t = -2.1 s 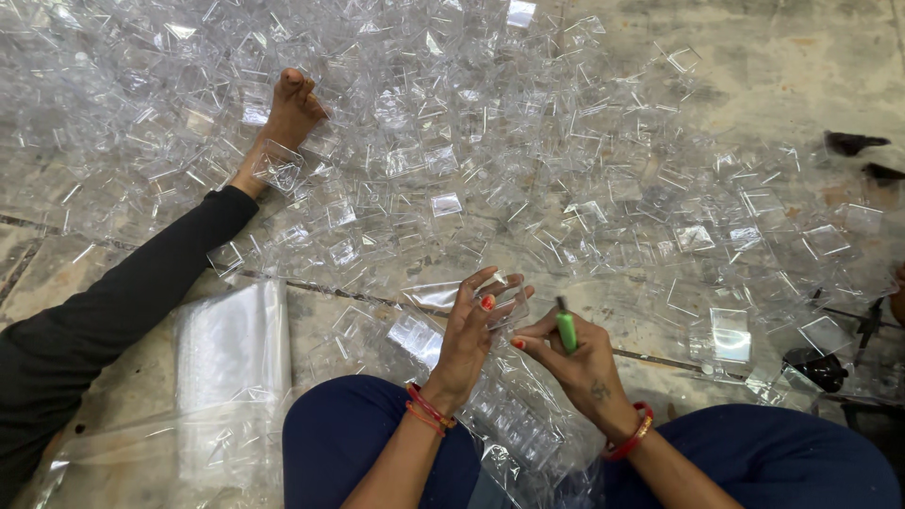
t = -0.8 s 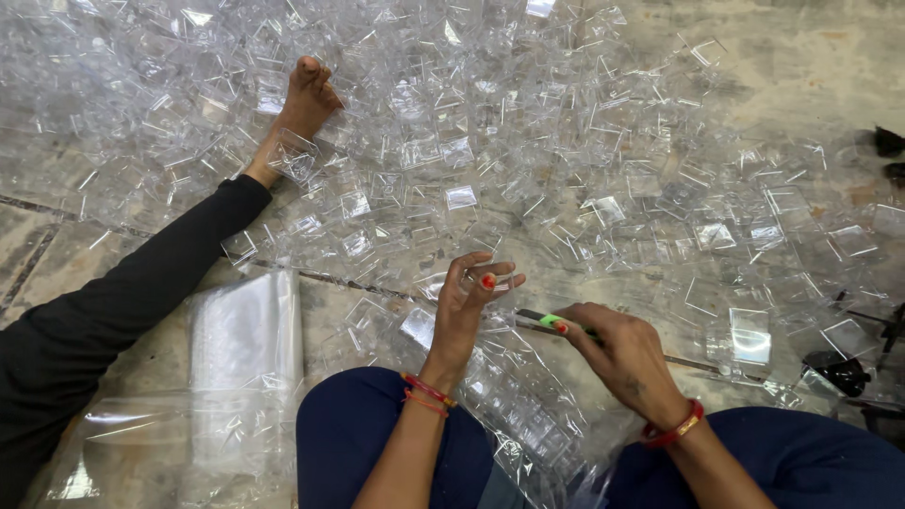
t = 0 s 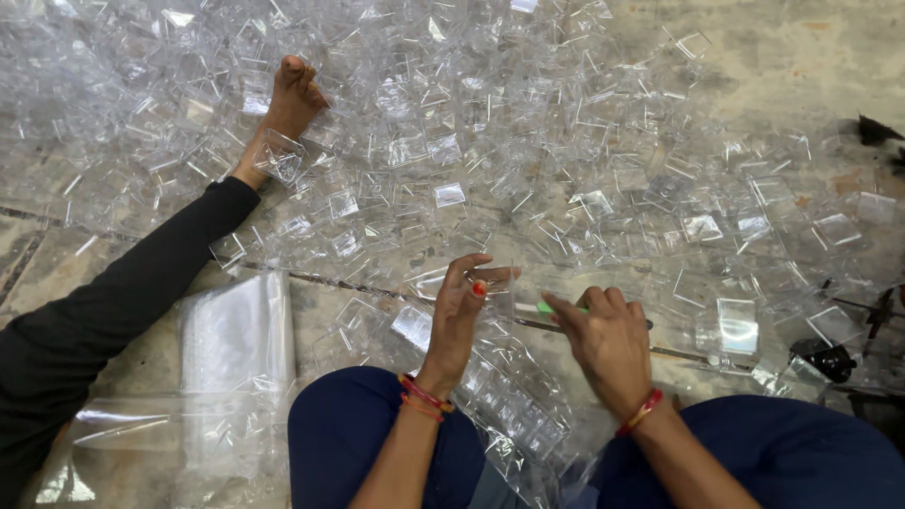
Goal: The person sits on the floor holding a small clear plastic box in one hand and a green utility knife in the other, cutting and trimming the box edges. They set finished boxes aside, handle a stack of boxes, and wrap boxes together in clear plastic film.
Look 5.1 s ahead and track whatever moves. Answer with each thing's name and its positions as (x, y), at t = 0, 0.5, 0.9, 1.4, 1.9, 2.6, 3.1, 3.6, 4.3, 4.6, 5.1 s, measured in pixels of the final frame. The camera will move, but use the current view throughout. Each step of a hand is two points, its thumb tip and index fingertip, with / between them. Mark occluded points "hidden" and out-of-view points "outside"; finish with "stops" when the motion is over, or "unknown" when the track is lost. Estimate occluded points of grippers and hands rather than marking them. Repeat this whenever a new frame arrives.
green utility knife: (552, 308) (540, 322) (524, 325) (528, 352) (549, 328) (558, 316) (562, 312) (556, 304) (538, 316) (547, 319) (549, 321)
small clear plastic box: (492, 286) (486, 287) (483, 285) (477, 278) (506, 296) (512, 311) (519, 307) (512, 308) (489, 309) (497, 311) (496, 317)
left hand: (480, 283)/(486, 257) (457, 270)/(485, 253) (453, 272)/(480, 252) (460, 269)/(470, 249) (489, 283)/(496, 266) (498, 283)/(517, 287) (495, 280)/(522, 290) (500, 287)/(502, 281) (500, 312)/(485, 278) (511, 320)/(491, 284) (510, 320)/(495, 283)
right hand: (551, 318)/(543, 291) (547, 323)/(534, 310) (536, 327)/(524, 351) (544, 341)/(524, 371) (514, 342)/(519, 320) (521, 334)/(532, 338) (534, 327)/(548, 308) (531, 327)/(536, 275) (513, 333)/(512, 331) (522, 337)/(522, 342) (520, 342)/(526, 348)

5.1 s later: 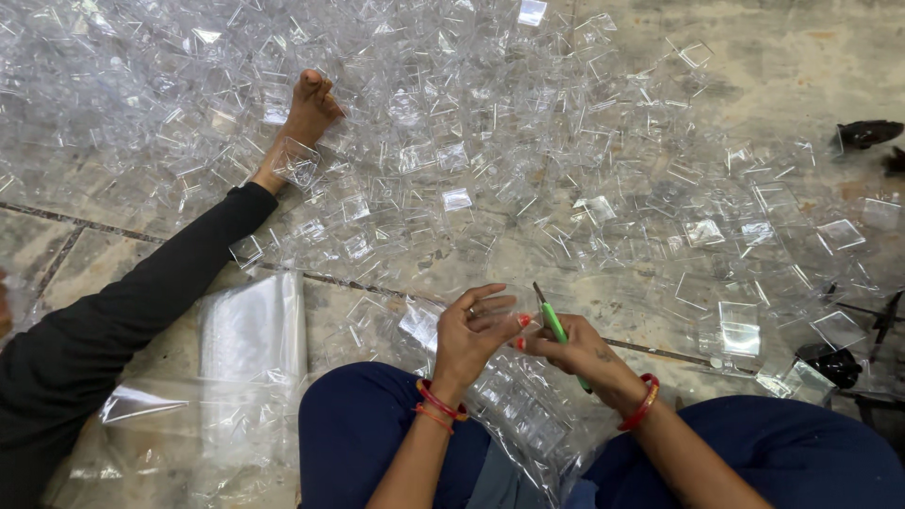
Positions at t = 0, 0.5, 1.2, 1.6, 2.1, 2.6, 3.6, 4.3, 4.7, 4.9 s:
green utility knife: (554, 324) (551, 304) (528, 328) (534, 339) (540, 333) (539, 332) (539, 331) (546, 340) (563, 295) (563, 325)
small clear plastic box: (502, 320) (494, 307) (495, 313) (498, 312) (497, 305) (479, 306) (478, 310) (491, 314) (491, 302) (501, 317)
left hand: (516, 322)/(501, 287) (471, 281)/(494, 276) (472, 283)/(505, 294) (481, 290)/(509, 289) (483, 286)/(503, 281) (456, 288)/(470, 276) (469, 297)/(467, 286) (478, 295)/(479, 297) (515, 320)/(484, 271) (528, 340)/(501, 277)
right hand: (526, 344)/(532, 351) (551, 304)/(535, 312) (529, 332)/(525, 319) (531, 342)/(529, 337) (542, 327)/(548, 346) (517, 334)/(540, 336) (510, 338)/(543, 358) (509, 343)/(515, 328) (561, 302)/(548, 291) (547, 330)/(553, 320)

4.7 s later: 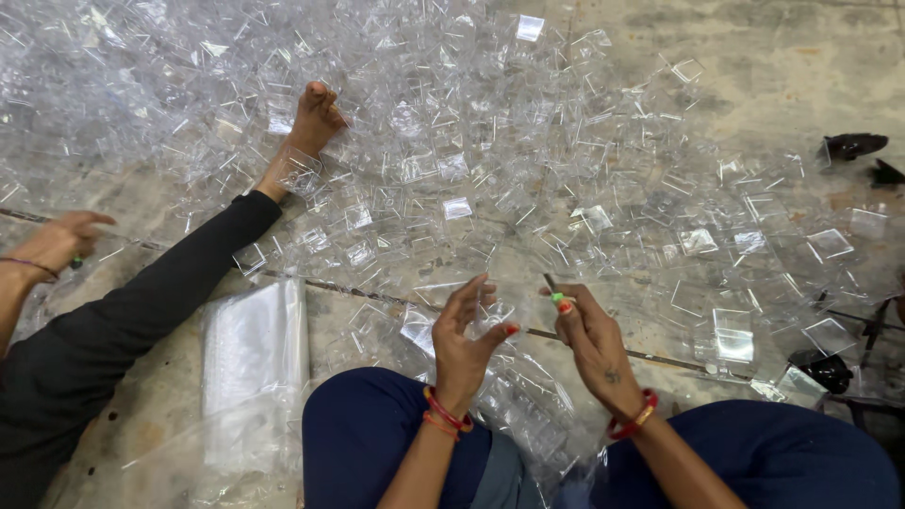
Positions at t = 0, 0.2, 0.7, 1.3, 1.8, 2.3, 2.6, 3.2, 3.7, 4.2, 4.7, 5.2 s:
green utility knife: (561, 303) (561, 332) (551, 355) (591, 300) (601, 286) (562, 333) (568, 337) (558, 338) (550, 371) (562, 374) (549, 414) (546, 414)
small clear plastic box: (491, 310) (500, 324) (496, 329) hidden hidden hidden hidden hidden hidden hidden hidden hidden
small clear plastic box: hidden hidden hidden hidden (475, 258) (501, 336) (496, 341) (491, 335) (489, 358) (487, 367) (505, 386) (504, 385)
left hand: (514, 327)/(483, 279) (527, 347)/(500, 285) (524, 348)/(499, 290) (530, 319)/(496, 267) (497, 280)/(470, 239) (496, 371)/(497, 299) (490, 376)/(493, 307) (499, 353)/(493, 289) (454, 351)/(470, 301) (479, 367)/(465, 306) (499, 380)/(478, 313) (501, 381)/(474, 312)
right hand: (559, 309)/(546, 298) (546, 337)/(551, 327) (527, 355)/(549, 367) (583, 310)/(593, 297) (574, 287)/(583, 271) (533, 353)/(527, 339) (533, 362)/(528, 344) (517, 358)/(526, 342) (521, 385)/(512, 366) (561, 385)/(540, 386) (519, 423)/(544, 425) (521, 414)/(538, 429)

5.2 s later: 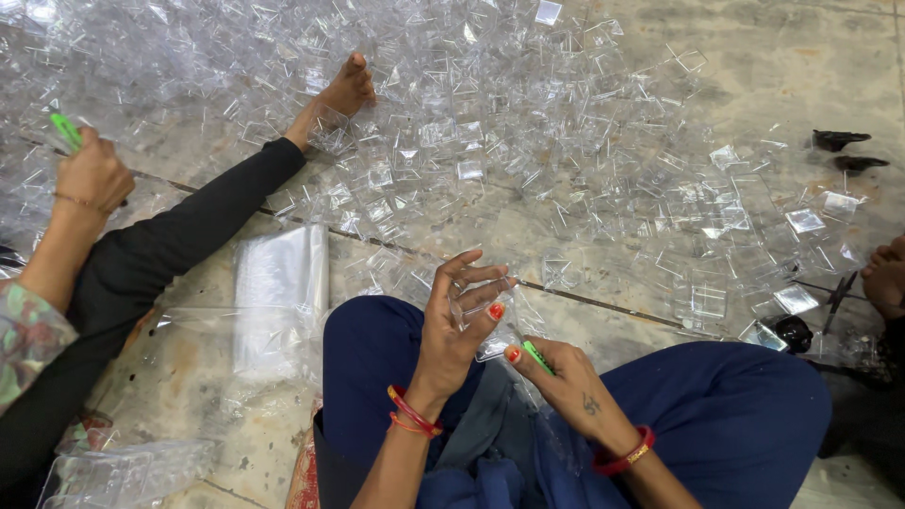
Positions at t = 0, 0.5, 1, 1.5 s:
green utility knife: (536, 356) (569, 343) (565, 331) (677, 273)
small clear plastic box: (501, 317) (491, 325) (512, 335) (513, 266)
left hand: (498, 310)/(479, 255) (504, 332)/(491, 270) (528, 380)/(523, 289) (534, 274)/(514, 228)
right hand: (514, 352)/(529, 372) (540, 343)/(544, 350) (533, 370)/(571, 348) (700, 241)/(670, 265)

